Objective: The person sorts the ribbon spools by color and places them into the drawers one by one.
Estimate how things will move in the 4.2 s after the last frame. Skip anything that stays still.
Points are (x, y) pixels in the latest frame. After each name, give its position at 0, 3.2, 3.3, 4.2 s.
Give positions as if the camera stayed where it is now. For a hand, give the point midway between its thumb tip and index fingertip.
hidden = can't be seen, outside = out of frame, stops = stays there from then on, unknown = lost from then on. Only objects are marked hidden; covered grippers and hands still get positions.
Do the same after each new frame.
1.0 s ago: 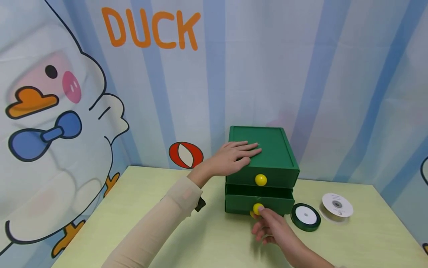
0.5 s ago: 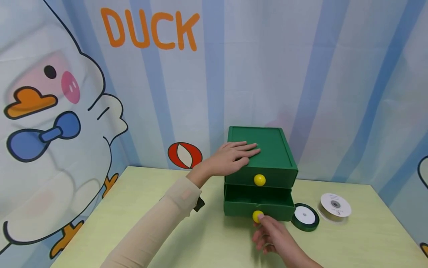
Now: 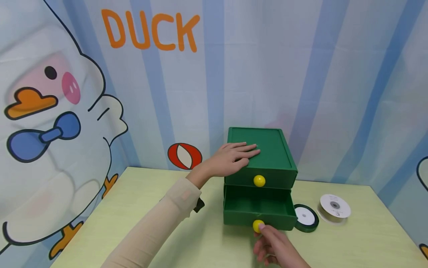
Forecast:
green middle drawer with yellow knob: (259, 208) (261, 223) stops
right hand: (252, 222) (267, 262) unknown

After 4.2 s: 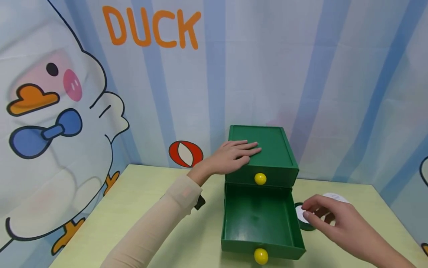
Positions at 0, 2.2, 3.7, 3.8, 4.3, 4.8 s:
dark green ribbon spool: (304, 216) (303, 215) (315, 208) (316, 207) (320, 202) (318, 201)
right hand: (294, 208) (293, 213) (302, 199) (303, 198) (306, 194) (301, 193)

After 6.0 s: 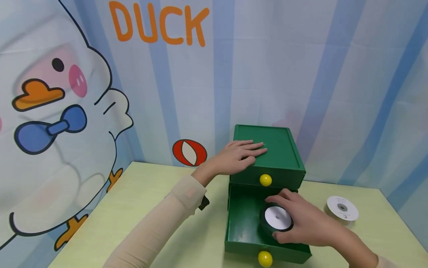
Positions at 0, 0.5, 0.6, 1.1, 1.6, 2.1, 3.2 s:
dark green ribbon spool: (276, 220) (268, 225) (267, 225) (264, 228) (262, 232) (262, 232) (264, 224)
right hand: (262, 212) (257, 220) (256, 220) (253, 218) (251, 221) (252, 218) (295, 216)

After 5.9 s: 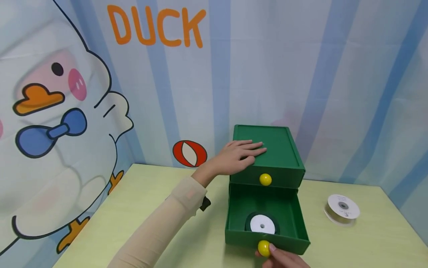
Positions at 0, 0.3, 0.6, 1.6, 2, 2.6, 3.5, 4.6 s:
green middle drawer with yellow knob: hidden (266, 210) (266, 208) (265, 204) (264, 201) (263, 198) stops

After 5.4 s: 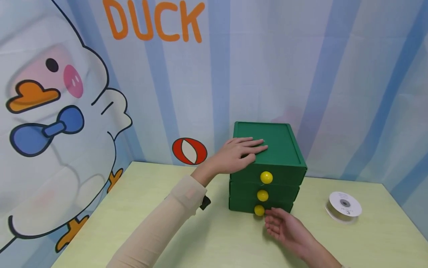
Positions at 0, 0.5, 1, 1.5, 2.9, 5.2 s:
green bottom drawer with yellow knob: (261, 207) (261, 207) (261, 207) (260, 209) (261, 217) hidden
right hand: (262, 204) (257, 205) (254, 205) (254, 209) (257, 225) unknown

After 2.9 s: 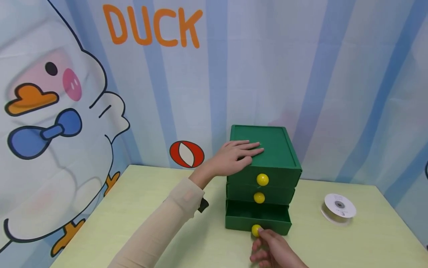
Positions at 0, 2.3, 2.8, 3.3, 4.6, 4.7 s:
green bottom drawer with yellow knob: (258, 218) hidden (260, 233) stops

